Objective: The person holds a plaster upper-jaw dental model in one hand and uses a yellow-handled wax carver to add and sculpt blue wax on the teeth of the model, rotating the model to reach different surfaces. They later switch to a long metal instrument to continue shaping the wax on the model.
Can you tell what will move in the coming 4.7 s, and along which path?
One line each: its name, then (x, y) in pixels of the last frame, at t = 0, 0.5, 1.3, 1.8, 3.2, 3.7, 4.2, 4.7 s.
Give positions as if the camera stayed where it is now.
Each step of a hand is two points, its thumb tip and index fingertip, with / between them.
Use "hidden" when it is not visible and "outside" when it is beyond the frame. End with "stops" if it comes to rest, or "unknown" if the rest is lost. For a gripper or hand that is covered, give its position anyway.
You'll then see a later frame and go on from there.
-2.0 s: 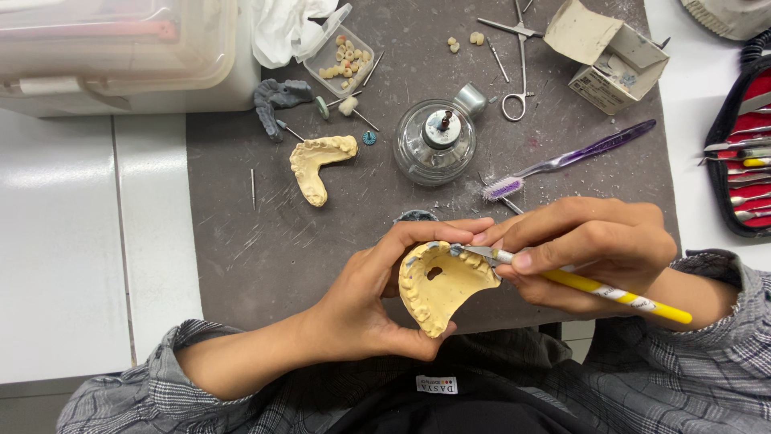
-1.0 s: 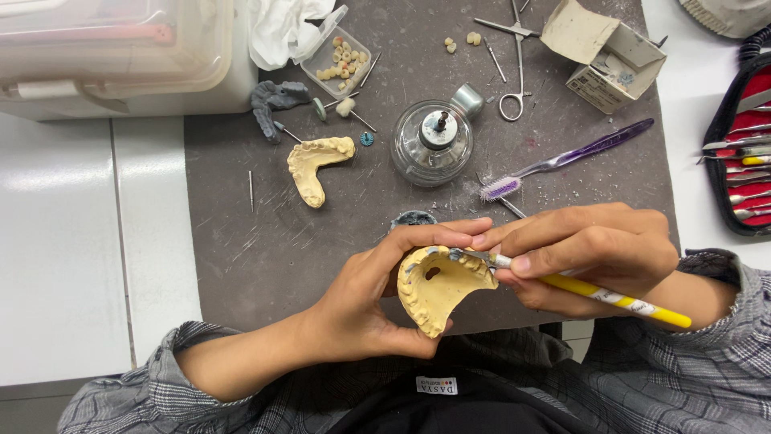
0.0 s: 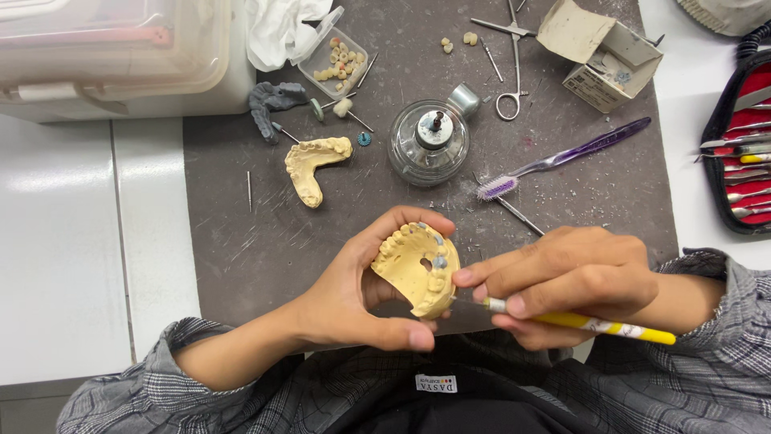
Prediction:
yellow plaster upper-jaw model with blue wax: (417, 268) (435, 272) (416, 268) (413, 266) (433, 264) (430, 261) (421, 259) (420, 258)
yellow-handled wax carver: (571, 321) (567, 320) (560, 328) (557, 328) (585, 314) (558, 333) (549, 331) (553, 326)
left hand: (422, 342)/(446, 235) (436, 321)/(452, 228) (435, 324)/(428, 226) (434, 331)/(417, 223) (435, 329)/(442, 217) (440, 318)/(442, 210) (435, 315)/(432, 210) (433, 314)/(430, 208)
right hand: (500, 314)/(519, 298) (501, 309)/(518, 292) (490, 310)/(512, 300) (491, 308)/(504, 298) (519, 305)/(544, 284) (501, 315)/(525, 306) (499, 312)/(528, 310) (495, 320)/(506, 304)

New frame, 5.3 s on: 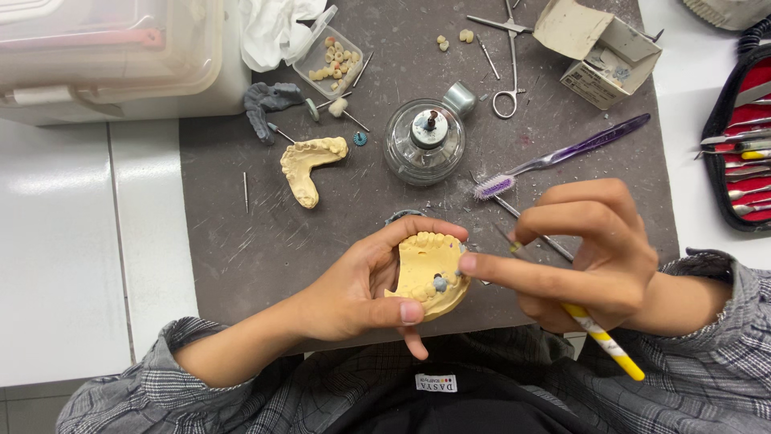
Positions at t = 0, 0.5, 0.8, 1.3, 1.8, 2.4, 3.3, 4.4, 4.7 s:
yellow plaster upper-jaw model with blue wax: (430, 274) (433, 266) (432, 262) (415, 262) (417, 248) (423, 233) (412, 214) (412, 245) (414, 245)
yellow-handled wax carver: (571, 307) (588, 326) (559, 337) (556, 328) (585, 293) (678, 165) (581, 146) stops
long metal dental instrument: (518, 216) (518, 216) (518, 216) (518, 216) (518, 216) (518, 216) (577, 233) (612, 290) (614, 291)
left hand: (427, 311)/(465, 231) (426, 317)/(448, 216) (436, 322)/(426, 219) (442, 329)/(394, 228) (419, 250)/(414, 217) (397, 233)/(430, 196) (402, 224)/(421, 182) (408, 262)/(424, 204) (415, 269)/(412, 207)
right hand: (510, 265)/(470, 262) (506, 300)/(538, 290) (495, 319)/(519, 309) (492, 329)/(514, 307) (512, 266)/(535, 246) (553, 191)/(546, 178) (563, 224)/(558, 208) (501, 263)/(538, 254) (500, 264)/(534, 255)

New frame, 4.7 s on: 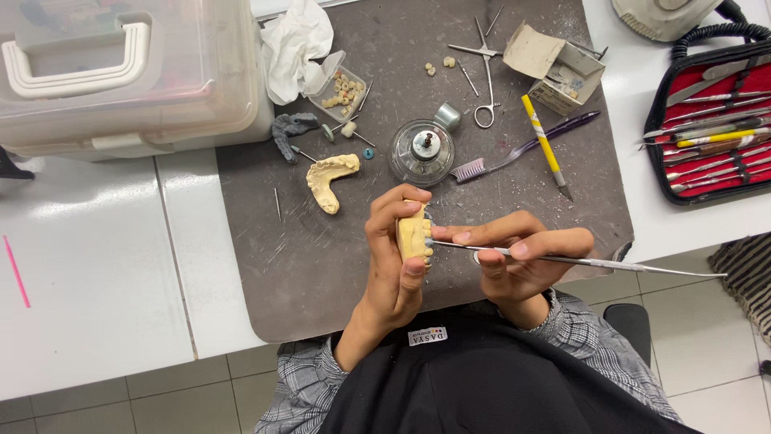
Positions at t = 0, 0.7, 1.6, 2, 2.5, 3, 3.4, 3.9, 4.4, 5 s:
yellow plaster upper-jaw model with blue wax: (414, 236) (411, 236) (410, 236) (410, 234) (409, 233) (409, 235) (407, 241) (403, 248) (399, 249) (394, 251)
long metal dental instrument: (578, 260) (575, 269) (564, 278) (563, 271) (564, 267) (572, 264) (571, 268) (570, 278) (570, 272) (570, 269)
left hand: (417, 258)/(409, 203) (424, 266)/(401, 208) (409, 260)/(401, 202) (403, 255)/(403, 199) (399, 252)/(406, 201) (416, 258)/(398, 205) (439, 267)/(392, 225) (445, 263)/(394, 247) (438, 243)/(400, 268) (430, 241)/(412, 276)
right hand: (492, 247)/(521, 237) (480, 250)/(513, 240) (471, 252)/(508, 242) (467, 251)/(500, 239) (473, 250)/(501, 236) (476, 252)/(505, 238) (479, 253)/(508, 240) (476, 255)/(511, 247) (477, 255)/(502, 245) (473, 250)/(501, 240)

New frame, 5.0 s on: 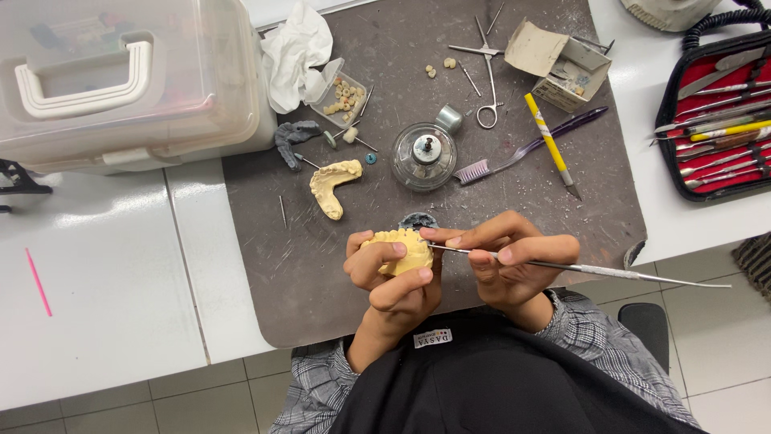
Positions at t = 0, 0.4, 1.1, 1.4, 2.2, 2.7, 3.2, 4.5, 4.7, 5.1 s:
yellow plaster upper-jaw model with blue wax: (402, 252) (403, 250) (408, 246) (416, 247) (418, 243) (415, 245) (415, 244) (412, 238) (413, 235) (415, 229)
long metal dental instrument: (581, 269) (578, 268) (571, 278) (570, 275) (581, 269) (580, 279) (579, 275) (572, 284) (572, 278) (576, 266)
left hand: (438, 241)/(421, 277) (442, 245)/(414, 274) (449, 257)/(394, 249) (450, 269)/(398, 243) (417, 276)/(412, 203) (418, 276)/(411, 210) (420, 271)/(411, 206) (457, 273)/(407, 228) (450, 273)/(406, 215) (434, 270)/(406, 196)
right hand: (481, 249)/(510, 239) (484, 248)/(508, 238) (478, 254)/(508, 241) (477, 251)/(510, 237) (495, 265)/(526, 250) (490, 274)/(519, 252) (489, 265)/(516, 246) (482, 255)/(517, 248) (482, 256)/(513, 242) (482, 252)/(514, 233)

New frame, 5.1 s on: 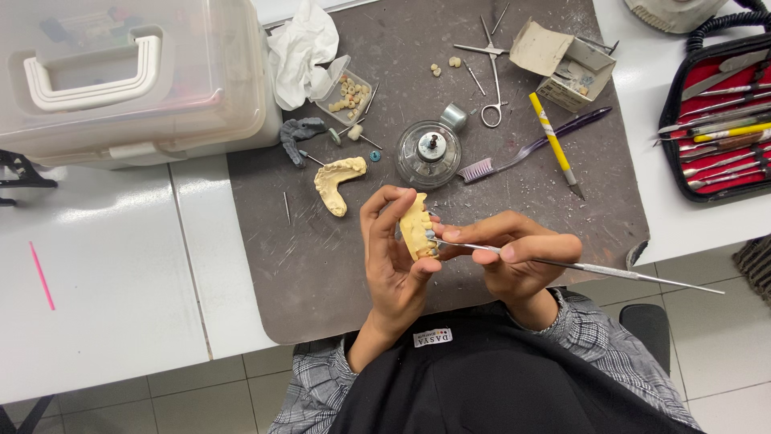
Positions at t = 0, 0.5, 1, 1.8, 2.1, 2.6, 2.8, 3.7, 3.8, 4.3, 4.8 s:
yellow plaster upper-jaw model with blue wax: (418, 228) (421, 228) (433, 233) (421, 246) (417, 246) (416, 246) (415, 246) (428, 228) (425, 229) (417, 230) (415, 230)
long metal dental instrument: (578, 266) (577, 264) (577, 268) (530, 278) (526, 275) (520, 275) (516, 277) (524, 280) (521, 280) (505, 288) (504, 284)
left hand: (437, 270)/(409, 195) (420, 266)/(412, 190) (387, 237)/(436, 183) (377, 239)/(433, 204) (371, 238)/(433, 206) (368, 240)/(431, 206) (366, 241)/(428, 206) (397, 227)/(426, 176) (390, 217)/(431, 179) (386, 211)/(418, 198) (386, 211)/(416, 198)
right hand: (485, 252)/(517, 233) (487, 251)/(517, 233) (495, 251)/(529, 234) (451, 244)/(484, 240) (441, 247)/(478, 242) (437, 243)/(472, 239) (438, 244)/(468, 240) (456, 248)/(492, 243) (448, 250)/(481, 243) (428, 256)/(457, 253) (425, 253)/(453, 251)

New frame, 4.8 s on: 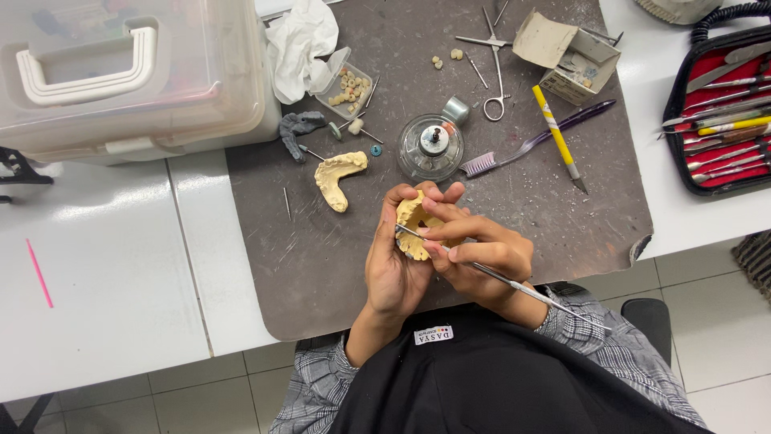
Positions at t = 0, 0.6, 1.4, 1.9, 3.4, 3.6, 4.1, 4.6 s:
yellow plaster upper-jaw model with blue wax: (416, 225) (415, 225) (415, 225) (420, 223) (426, 237) (424, 239) stops
long metal dental instrument: (505, 280) (505, 278) (505, 276) (520, 257) (557, 257) stops
left hand: (386, 207)/(416, 194) (384, 206)/(415, 193) (385, 206)/(418, 192) (386, 207)/(421, 178) (440, 266)/(432, 197) (440, 262)/(432, 199) stops
right hand: (425, 249)/(454, 246) (427, 248)/(456, 245) (427, 243)/(455, 242) (447, 238)/(479, 227) (483, 240)/(513, 224) (481, 240)/(508, 225) (478, 243)/(512, 230) (486, 244)/(506, 226)

